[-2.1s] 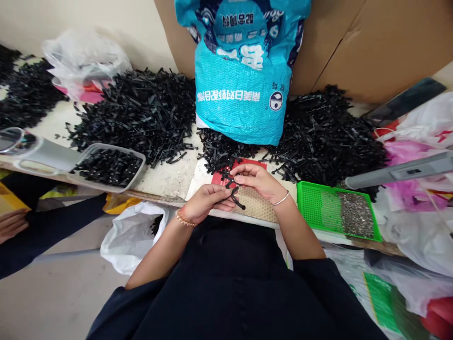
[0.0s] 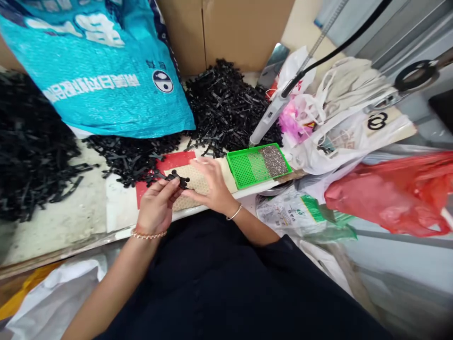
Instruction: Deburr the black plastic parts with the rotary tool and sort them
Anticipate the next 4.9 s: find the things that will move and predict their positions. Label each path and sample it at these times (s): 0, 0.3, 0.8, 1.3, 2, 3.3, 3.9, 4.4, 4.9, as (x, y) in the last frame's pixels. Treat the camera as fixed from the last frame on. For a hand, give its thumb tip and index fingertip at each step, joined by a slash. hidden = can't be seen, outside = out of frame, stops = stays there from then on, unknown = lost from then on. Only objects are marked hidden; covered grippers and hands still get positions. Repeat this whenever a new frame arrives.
black plastic cross-shaped assembly: (174, 178) (202, 176) (221, 170) stops
grey corded rotary tool: (268, 118) (259, 120) (274, 132) (280, 143) (277, 143) (259, 130) (260, 134) (245, 129) (286, 134)
left hand: (181, 181)/(170, 185) (208, 173)/(200, 173) (229, 170)/(221, 171) stops
right hand: (189, 187)/(193, 161) (236, 135)/(262, 113) (258, 133)/(257, 132) (264, 139)/(261, 141) (260, 140)/(259, 142) (240, 124)/(235, 131) (238, 128)/(233, 134) (222, 133)/(221, 139) (264, 129)/(263, 133)

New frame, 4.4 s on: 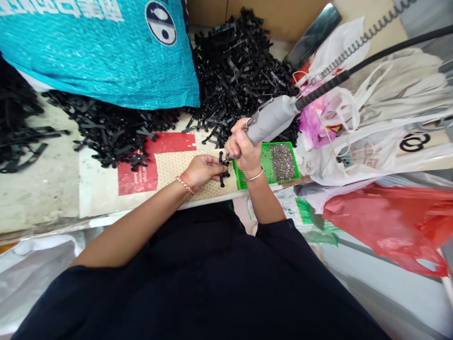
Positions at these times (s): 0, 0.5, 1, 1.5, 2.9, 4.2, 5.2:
grey corded rotary tool: (265, 124) (312, 141) (301, 146) (302, 146) (280, 140) (262, 137) (304, 151)
right hand: (237, 127)/(232, 131) (291, 131)/(286, 133) (283, 141)/(281, 141) (282, 143)/(281, 142) (261, 134)/(249, 137) (232, 146)/(228, 146) (285, 146)/(282, 145)

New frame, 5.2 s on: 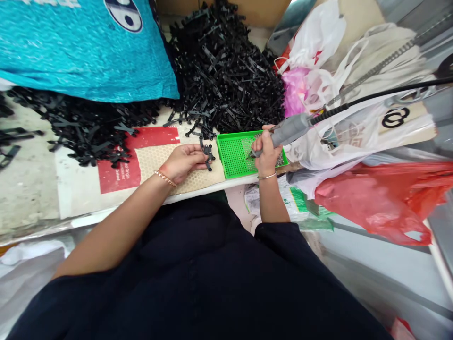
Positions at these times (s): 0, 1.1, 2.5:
grey corded rotary tool: (285, 132) (287, 133) (248, 117)
right hand: (265, 128)/(264, 130) (270, 128)/(268, 127) (227, 109)/(220, 115)

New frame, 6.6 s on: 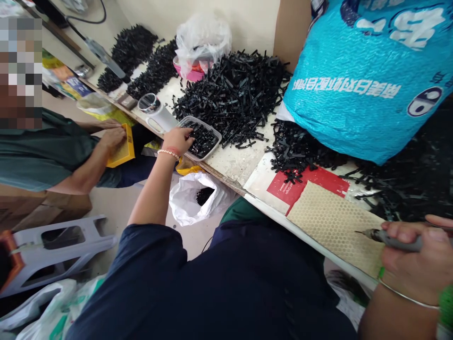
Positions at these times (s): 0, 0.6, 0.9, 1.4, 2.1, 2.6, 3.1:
grey corded rotary tool: (418, 244) (415, 244) (412, 242) (415, 244) (413, 244) (408, 242) (405, 239)
left hand: (192, 138)/(192, 130) (182, 130)/(182, 129) (172, 137)/(171, 132) (176, 140)/(176, 138) (186, 134)/(184, 133) (183, 135)/(180, 134) (188, 133)/(185, 123)
right hand: (425, 237)/(434, 223) (418, 236)/(429, 223) (421, 236)/(430, 222) (428, 237)/(432, 224) (418, 237)/(426, 221) (411, 234)/(422, 220) (408, 235)/(417, 219)

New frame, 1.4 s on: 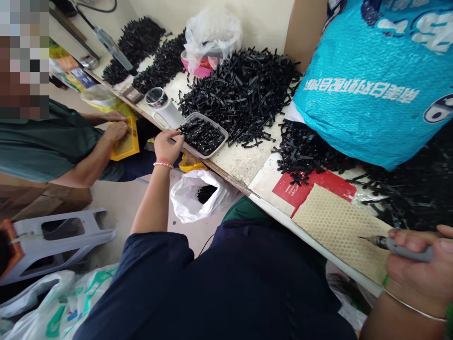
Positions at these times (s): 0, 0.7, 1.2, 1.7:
grey corded rotary tool: (426, 253) (425, 253) (419, 251) (416, 248)
left hand: (182, 136)/(182, 134) (192, 131)/(190, 130) (189, 132)/(186, 130) (194, 130)/(192, 120)
right hand: (442, 247)/(445, 233) (430, 247)/(440, 231) (423, 243)/(435, 229) (420, 243)/(430, 228)

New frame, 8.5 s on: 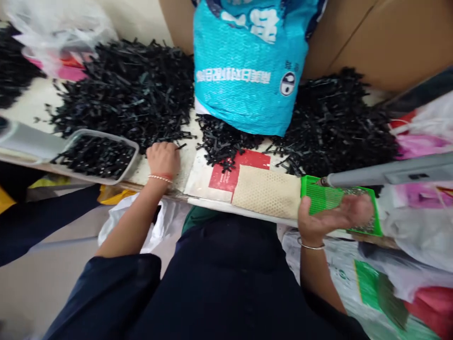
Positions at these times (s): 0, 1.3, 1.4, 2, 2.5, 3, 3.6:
black plastic strip: hidden (246, 175) (246, 180) (243, 174) (236, 172) (239, 174) (240, 179)
black plastic strip: hidden (263, 178) (264, 184) (246, 183) (239, 177) (244, 180) (246, 187)
left hand: (178, 150)/(178, 150) (246, 180)/(253, 177) (249, 182)/(254, 181) (243, 178)/(246, 179) (241, 175)/(240, 178) (243, 174)/(240, 183) (244, 179)/(243, 188)

